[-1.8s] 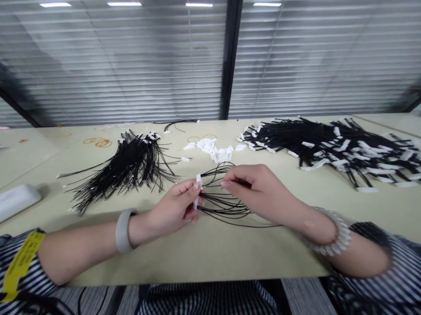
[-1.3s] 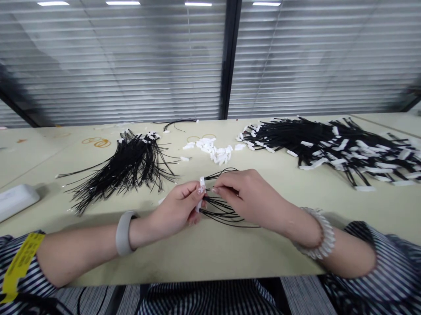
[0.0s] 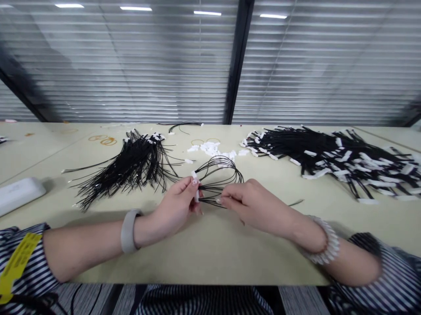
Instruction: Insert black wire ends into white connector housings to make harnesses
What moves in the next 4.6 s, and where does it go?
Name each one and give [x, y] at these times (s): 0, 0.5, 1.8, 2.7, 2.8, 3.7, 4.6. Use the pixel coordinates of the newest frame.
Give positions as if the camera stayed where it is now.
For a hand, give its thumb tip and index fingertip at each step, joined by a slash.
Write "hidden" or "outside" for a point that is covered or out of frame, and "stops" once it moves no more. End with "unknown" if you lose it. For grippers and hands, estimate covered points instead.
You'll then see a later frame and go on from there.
looped black wire harness with white connectors: [218, 182] [218, 181] [224, 191] [225, 203] [225, 205] [222, 175] [230, 182]
left hand: [201, 180]/[200, 190] [202, 182]/[201, 192] [208, 190]/[206, 203] [210, 198]/[208, 212] [212, 200]/[211, 213] [197, 179]/[196, 185] [202, 185]/[201, 191]
right hand: [222, 200]/[229, 212] [232, 197]/[233, 203] [230, 191]/[223, 195] [231, 197]/[230, 200] [230, 197]/[229, 200] [248, 196]/[246, 202] [272, 152]/[265, 144]

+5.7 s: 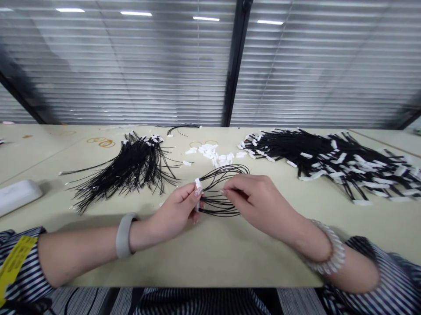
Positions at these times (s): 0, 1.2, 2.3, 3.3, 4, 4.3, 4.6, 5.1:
looped black wire harness with white connectors: [221, 191] [220, 197] [210, 176] [220, 202] [220, 209] stops
left hand: [203, 189]/[203, 201] [205, 194]/[203, 208] [192, 178]/[192, 186] [207, 195]/[207, 208] [209, 197]/[205, 211] [209, 196]/[206, 211] [207, 193]/[203, 208] [207, 194]/[203, 209]
right hand: [228, 191]/[226, 200] [224, 193]/[230, 205] [271, 157]/[267, 143] [220, 194]/[228, 207] [222, 196]/[226, 206] [219, 196]/[223, 206] [222, 196]/[223, 206] [222, 196]/[228, 209]

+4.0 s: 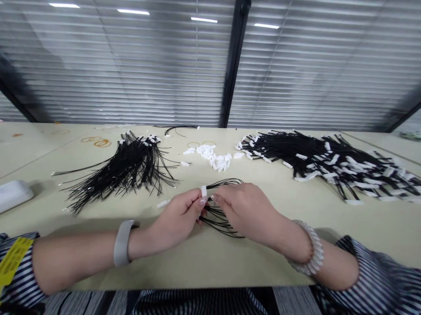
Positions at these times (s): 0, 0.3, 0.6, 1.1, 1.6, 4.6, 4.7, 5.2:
straight black wire bundle with one white connector: hidden hidden hidden hidden hidden [119, 125] [115, 120] [181, 6]
left hand: [207, 198]/[203, 212] [207, 197]/[204, 212] [205, 194]/[201, 208] [206, 195]/[201, 210] [208, 199]/[204, 213] [132, 114]/[133, 118] [117, 96]/[124, 99] outside
right hand: [220, 197]/[223, 207] [217, 197]/[221, 207] [220, 196]/[221, 207] [220, 197]/[226, 210] [217, 199]/[225, 213] [351, 165]/[355, 156] [346, 158]/[347, 147] [166, 97]/[169, 90]

